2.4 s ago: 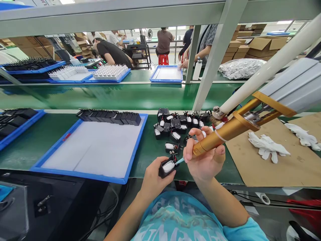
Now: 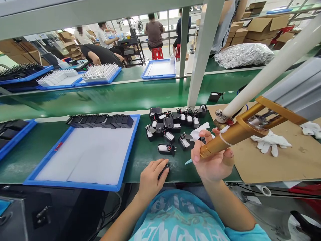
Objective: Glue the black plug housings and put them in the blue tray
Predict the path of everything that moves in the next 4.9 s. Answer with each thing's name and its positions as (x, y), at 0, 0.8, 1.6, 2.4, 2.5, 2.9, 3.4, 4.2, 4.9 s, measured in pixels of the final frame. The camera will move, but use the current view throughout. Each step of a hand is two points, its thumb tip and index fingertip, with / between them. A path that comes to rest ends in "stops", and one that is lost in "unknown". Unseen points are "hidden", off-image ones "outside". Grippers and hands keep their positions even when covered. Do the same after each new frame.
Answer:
gold glue dispenser gun: (238, 131) (240, 130) (245, 127) (243, 128) (241, 127) (230, 127) (223, 127) (218, 127) (224, 125)
black plug housing: (163, 171) (153, 169) (106, 152) stops
black plug housing: (165, 149) (165, 149) (165, 149) (165, 161) (162, 160) (164, 164) (166, 164) (171, 164) (169, 160)
left hand: (166, 170)/(169, 161) (149, 157)/(160, 149) (144, 152)/(141, 140) (167, 165)/(171, 154) (165, 163)/(167, 152) (167, 168)/(166, 159) (171, 168)/(166, 160) (176, 168)/(171, 159) (174, 163)/(169, 156)
right hand: (231, 148)/(213, 137) (233, 146)/(218, 132) (235, 145)/(219, 132) (232, 146)/(217, 133) (229, 146)/(217, 133) (217, 148)/(203, 131) (207, 145)/(193, 133) (203, 147)/(190, 129) (215, 145)/(200, 129)

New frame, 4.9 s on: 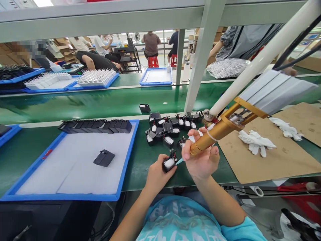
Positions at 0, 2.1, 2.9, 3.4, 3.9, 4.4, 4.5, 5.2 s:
gold glue dispenser gun: (223, 128) (232, 88) stops
black plug housing: (169, 164) (156, 165) (153, 160) (177, 156) (183, 161) (184, 168) stops
black plug housing: (144, 108) hidden (193, 162) stops
black tweezers: hidden hidden hidden (209, 161) (226, 183) (212, 177) stops
left hand: (174, 167)/(169, 160) (157, 169)/(158, 156) (159, 162)/(154, 156) (181, 159)/(179, 148) (188, 165)/(185, 153) (190, 173)/(190, 157) stops

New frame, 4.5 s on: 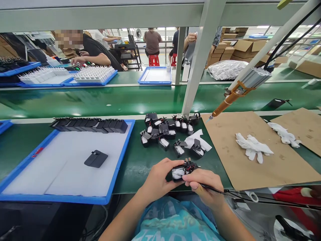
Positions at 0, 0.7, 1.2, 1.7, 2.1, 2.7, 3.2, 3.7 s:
black plug housing: (178, 173) (177, 174) (178, 174) (172, 173) (157, 173) (153, 170) (153, 172) (156, 173)
black tweezers: (206, 186) (206, 185) (208, 184) (202, 189) (219, 178) (232, 176) (228, 176) (228, 177)
left hand: (183, 179)/(184, 162) (182, 180)/(184, 163) (184, 183)/(184, 166) (175, 180)/(178, 165) (160, 178)/(162, 166) (154, 170)/(160, 166) (156, 173)/(159, 163) (158, 173)/(157, 162)
right hand: (191, 184)/(184, 179) (191, 184)/(184, 180) (194, 185)/(188, 182) (185, 190)/(177, 184) (206, 176)/(201, 172) (221, 170)/(218, 166) (217, 169)/(214, 165) (216, 170)/(214, 166)

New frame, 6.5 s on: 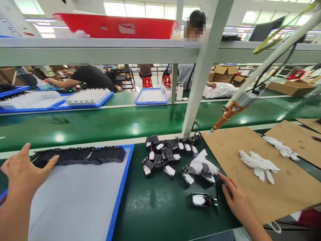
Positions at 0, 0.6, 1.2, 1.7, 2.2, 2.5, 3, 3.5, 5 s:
gold glue dispenser gun: (231, 112) (232, 111) (251, 132) (284, 175) (300, 190) (318, 206) (318, 234) (294, 221) hidden
black plug housing: hidden (179, 123) (156, 154) (163, 213) (164, 204) (156, 217) (157, 237) (163, 227) (176, 220)
right hand: (223, 185)/(218, 175) (219, 120)/(223, 112) (228, 142)/(233, 134) (249, 173)/(254, 162) (255, 184)/(261, 174) (273, 200)/(266, 186) (254, 210)/(242, 191) (246, 204)/(235, 187) (237, 204)/(208, 174)

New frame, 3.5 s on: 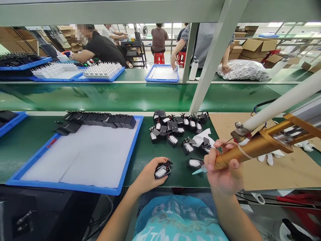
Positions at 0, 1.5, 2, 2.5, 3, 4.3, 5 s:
gold glue dispenser gun: (261, 143) (237, 134) (236, 135) (274, 148) (262, 111) (225, 91) (225, 91)
black plug housing: (162, 171) (172, 169) (177, 170) (163, 164) (173, 154) (180, 156) (181, 159)
black tweezers: (214, 157) (214, 157) (214, 157) (214, 157) (214, 157) (215, 163) (203, 159)
left hand: (164, 176)/(167, 164) (176, 173)/(173, 162) (183, 173)/(179, 162) (168, 165)/(163, 160) (178, 156)/(173, 149) (186, 163)/(183, 149) (188, 166)/(185, 151)
right hand: (233, 159)/(227, 148) (223, 152)/(204, 133) (225, 153)/(204, 137) (263, 168)/(236, 151) (236, 126)/(242, 119) (208, 165)/(211, 161) (198, 163)/(200, 158)

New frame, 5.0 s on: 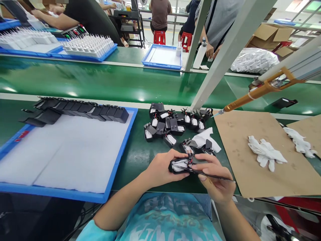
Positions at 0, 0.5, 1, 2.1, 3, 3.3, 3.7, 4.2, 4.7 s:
gold glue dispenser gun: (263, 89) (263, 89) (263, 89) (263, 89) (303, 90) outside hidden hidden hidden
black plug housing: (195, 169) (195, 169) (195, 169) (195, 169) (195, 169) (195, 169) (195, 169) (195, 169) (185, 172)
black plug housing: (180, 165) (180, 166) (166, 163) (164, 167) (165, 165) (164, 165) (97, 154) (94, 159) (94, 159)
black tweezers: (208, 174) (214, 174) (249, 163) (219, 166) stops
left hand: (187, 175)/(185, 156) (186, 175)/(185, 157) (168, 169)/(170, 157) (164, 169)/(170, 157) (169, 166)/(171, 160) (168, 168)/(171, 159) (104, 149)/(97, 138) (189, 176)/(196, 161) (183, 182)/(195, 161)
right hand: (201, 174)/(205, 172) (206, 174)/(208, 173) (246, 162)/(252, 148) (248, 115)/(264, 100) (240, 106)/(246, 97) (244, 118)/(250, 109) (249, 128)/(257, 118) (256, 141)/(261, 132) (256, 153)/(262, 140)

